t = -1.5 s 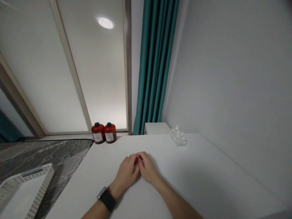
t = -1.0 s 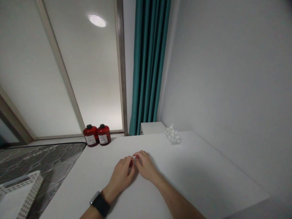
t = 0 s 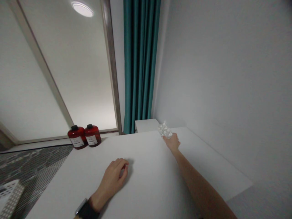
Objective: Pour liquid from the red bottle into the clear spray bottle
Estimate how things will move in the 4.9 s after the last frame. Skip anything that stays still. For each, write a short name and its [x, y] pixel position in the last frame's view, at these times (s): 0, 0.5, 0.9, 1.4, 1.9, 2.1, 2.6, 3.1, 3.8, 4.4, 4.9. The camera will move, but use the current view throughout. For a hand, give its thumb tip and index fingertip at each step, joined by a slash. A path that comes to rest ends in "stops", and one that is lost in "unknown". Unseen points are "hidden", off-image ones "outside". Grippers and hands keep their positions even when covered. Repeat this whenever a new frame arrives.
clear square spray bottle: [168, 134] [139, 148] [122, 162] [124, 167] [123, 167] [124, 167] stops
white spray pump head with tube: [168, 129] [140, 143] [124, 153] [124, 160] [123, 160] [125, 162] stops
left hand: [126, 167]/[128, 168] [122, 163]/[125, 158] [123, 163]/[122, 154] [124, 164]/[127, 159] [124, 163]/[122, 164] [124, 170]/[123, 160] [125, 173]/[122, 161] stops
right hand: [164, 136]/[171, 134] [137, 153]/[143, 146] [123, 171]/[127, 151] [126, 176]/[125, 156] [124, 177]/[124, 159] [126, 178]/[124, 158] [127, 168]/[125, 152] [126, 167]/[127, 148] [127, 166]/[128, 147] [129, 168]/[126, 149] [126, 167]/[127, 149]

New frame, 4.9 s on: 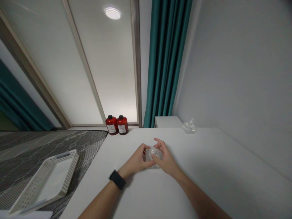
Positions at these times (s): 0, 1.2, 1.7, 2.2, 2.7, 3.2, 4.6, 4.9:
white spray pump head with tube: [153, 151] [153, 150] [160, 146] [161, 145] [166, 145] [168, 145] [167, 145] [173, 142]
right hand: [153, 156]/[154, 140] [153, 156]/[151, 142] [158, 148]/[156, 139] [160, 148]/[158, 139] [164, 145]/[163, 141] [166, 143]/[164, 143] [165, 141]/[163, 138] [171, 138]/[169, 138]

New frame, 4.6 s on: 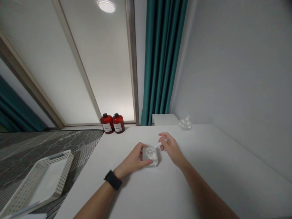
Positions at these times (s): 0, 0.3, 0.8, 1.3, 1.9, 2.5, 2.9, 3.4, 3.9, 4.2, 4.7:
clear square spray bottle: [150, 156] [150, 156] [150, 156] [150, 156] [149, 156] [150, 156] [159, 147] stops
white spray pump head with tube: [163, 142] [169, 139] [167, 139] [169, 142] stops
left hand: [151, 161]/[148, 151] [150, 160]/[147, 151] [151, 161]/[148, 150] [151, 161]/[148, 150] [151, 161]/[148, 150] [131, 137]/[136, 140] [137, 140]/[140, 144] [139, 143]/[141, 146] [129, 135]/[131, 135] [120, 120]/[121, 118] [121, 119]/[123, 117]
right hand: [161, 138]/[159, 135] [167, 135]/[166, 135] [168, 141]/[165, 137] [158, 142]/[154, 137] [153, 147]/[147, 144] [148, 161]/[147, 140] [157, 150]/[158, 134] [158, 145]/[157, 134] [147, 158]/[141, 153] [145, 160]/[138, 158] [145, 161]/[137, 160]

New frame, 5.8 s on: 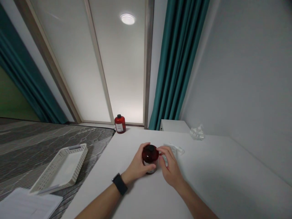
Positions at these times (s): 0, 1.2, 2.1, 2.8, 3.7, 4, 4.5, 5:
black bottle cap: [151, 148] [159, 159] [161, 157] stops
left hand: [156, 164]/[150, 144] [152, 166]/[156, 150] [153, 166]/[156, 146] [153, 165]/[156, 146] [154, 165]/[156, 146] [154, 165]/[157, 146] [153, 164]/[156, 146] [153, 164]/[152, 143]
right hand: [161, 156]/[156, 151] [157, 160]/[155, 158] [160, 159]/[161, 149] [159, 160]/[157, 151] stops

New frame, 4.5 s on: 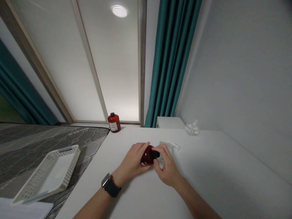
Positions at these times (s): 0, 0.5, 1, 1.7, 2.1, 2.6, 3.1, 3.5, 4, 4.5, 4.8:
red bottle with white label: [147, 155] [146, 154] [144, 156] [141, 155] [137, 151] [133, 148] stops
black bottle cap: [156, 155] [157, 154] [158, 152] [154, 153] [149, 156] [144, 163] [144, 162] [146, 157] [178, 147] [183, 154] [183, 154]
left hand: [149, 163]/[151, 144] [149, 163]/[148, 141] [149, 161]/[144, 139] [144, 156]/[143, 141] [141, 149]/[137, 138] [137, 144]/[132, 135] stops
right hand: [156, 159]/[151, 151] [158, 156]/[153, 151] [156, 154]/[152, 150] [152, 156]/[151, 152] [149, 160]/[148, 157] [146, 166]/[143, 167] [146, 164]/[144, 166] [149, 159]/[145, 159] [180, 149]/[178, 141] [184, 156]/[180, 149] [185, 150]/[182, 145]

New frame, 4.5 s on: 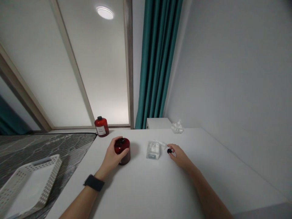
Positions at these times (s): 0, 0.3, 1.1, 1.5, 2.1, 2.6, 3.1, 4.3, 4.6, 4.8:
clear square spray bottle: [153, 150] [153, 150] [153, 150] [152, 150] [140, 150] [144, 153] stops
red bottle with white label: [122, 151] [122, 151] [125, 149] [125, 150] [124, 151] [127, 152] [127, 152] [129, 154] stops
left hand: [127, 147]/[122, 138] [127, 147]/[122, 138] [130, 151]/[123, 138] [130, 150]/[124, 138] [129, 151]/[123, 139] [132, 158]/[126, 140] [131, 160]/[131, 141] [133, 163]/[132, 143] stops
right hand: [171, 153]/[167, 147] [171, 147]/[168, 143] [153, 155]/[157, 141] [150, 155]/[154, 142] [139, 158]/[144, 139] [137, 162]/[147, 141] [139, 161]/[149, 137] [142, 161]/[145, 139] stops

